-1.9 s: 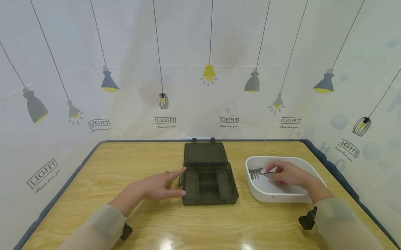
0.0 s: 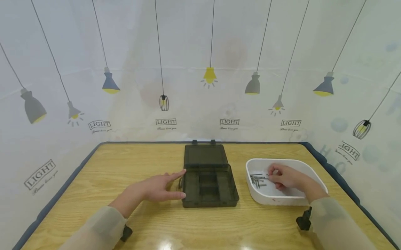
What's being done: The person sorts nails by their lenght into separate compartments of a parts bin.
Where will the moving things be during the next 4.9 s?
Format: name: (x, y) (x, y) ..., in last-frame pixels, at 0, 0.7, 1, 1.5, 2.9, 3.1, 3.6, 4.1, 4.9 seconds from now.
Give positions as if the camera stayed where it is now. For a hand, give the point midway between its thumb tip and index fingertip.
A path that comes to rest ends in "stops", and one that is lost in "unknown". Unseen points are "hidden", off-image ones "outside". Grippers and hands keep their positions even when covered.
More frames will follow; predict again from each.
long steel nail: (266, 178) (262, 165) (246, 166) (216, 170) (188, 194) stops
right hand: (266, 175) (258, 163) (243, 162) (216, 166) (215, 169) (233, 165) (261, 174) (259, 175) (261, 177)

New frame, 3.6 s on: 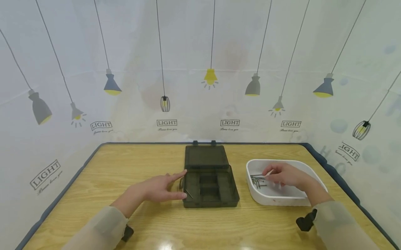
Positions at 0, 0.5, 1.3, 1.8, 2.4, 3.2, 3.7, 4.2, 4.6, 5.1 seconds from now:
long steel nail: hidden hidden (263, 181) (263, 179) (264, 177) (260, 162) (237, 159) (216, 166) (203, 173) (197, 178)
right hand: (261, 174) (260, 176) (262, 178) (262, 177) (265, 176) (258, 167) (236, 163) (216, 169) (203, 176) (198, 180)

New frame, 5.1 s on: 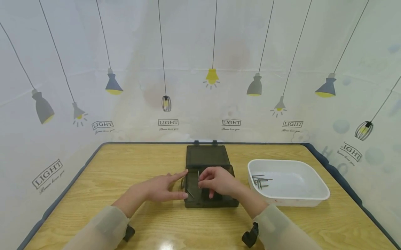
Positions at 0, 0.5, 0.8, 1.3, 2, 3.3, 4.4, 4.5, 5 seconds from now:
long steel nail: (199, 178) (192, 198) stops
long steel nail: hidden hidden hidden hidden (262, 179) (261, 179) (262, 163) (261, 161) (245, 158)
right hand: (199, 180) (202, 179) (215, 174) (248, 166) (262, 176) (263, 177) (262, 166) (260, 165) (243, 162)

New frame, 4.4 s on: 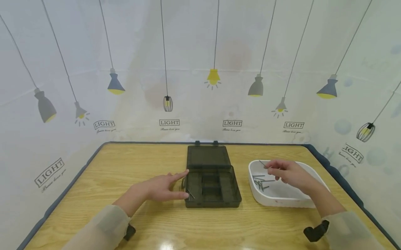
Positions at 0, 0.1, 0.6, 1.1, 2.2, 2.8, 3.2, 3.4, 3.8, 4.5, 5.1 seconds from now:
long steel nail: (263, 164) (262, 161) (245, 159) (224, 162) (201, 176) (198, 190) stops
right hand: (263, 167) (261, 165) (243, 163) (223, 165) (201, 177) (200, 178) (206, 174) (221, 168) (248, 165) (266, 175) (265, 179)

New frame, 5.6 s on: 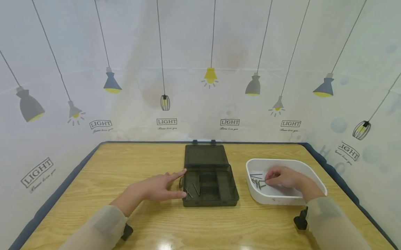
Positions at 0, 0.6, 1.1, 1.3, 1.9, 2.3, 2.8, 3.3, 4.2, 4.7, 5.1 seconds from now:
long steel nail: (264, 181) (264, 180) (265, 181) (265, 177) (257, 167) (243, 163) (218, 166) (203, 175) (191, 191) stops
right hand: (264, 178) (264, 179) (265, 178) (264, 176) (254, 166) (240, 162) (218, 164) (204, 172) (198, 176) (217, 167) (244, 161)

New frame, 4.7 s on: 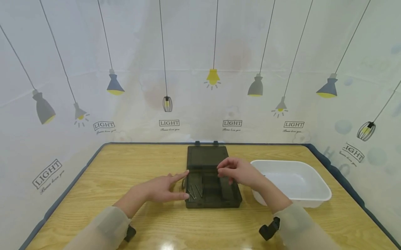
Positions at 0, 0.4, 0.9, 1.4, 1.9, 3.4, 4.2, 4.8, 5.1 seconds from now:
long steel nail: (259, 176) (259, 176) (259, 176) (259, 177) (259, 179) (249, 164) (213, 177) (202, 183) (199, 188)
right hand: (219, 168) (246, 162) (257, 172) (257, 176) (259, 178) (246, 165) (213, 175) (202, 178) (201, 178)

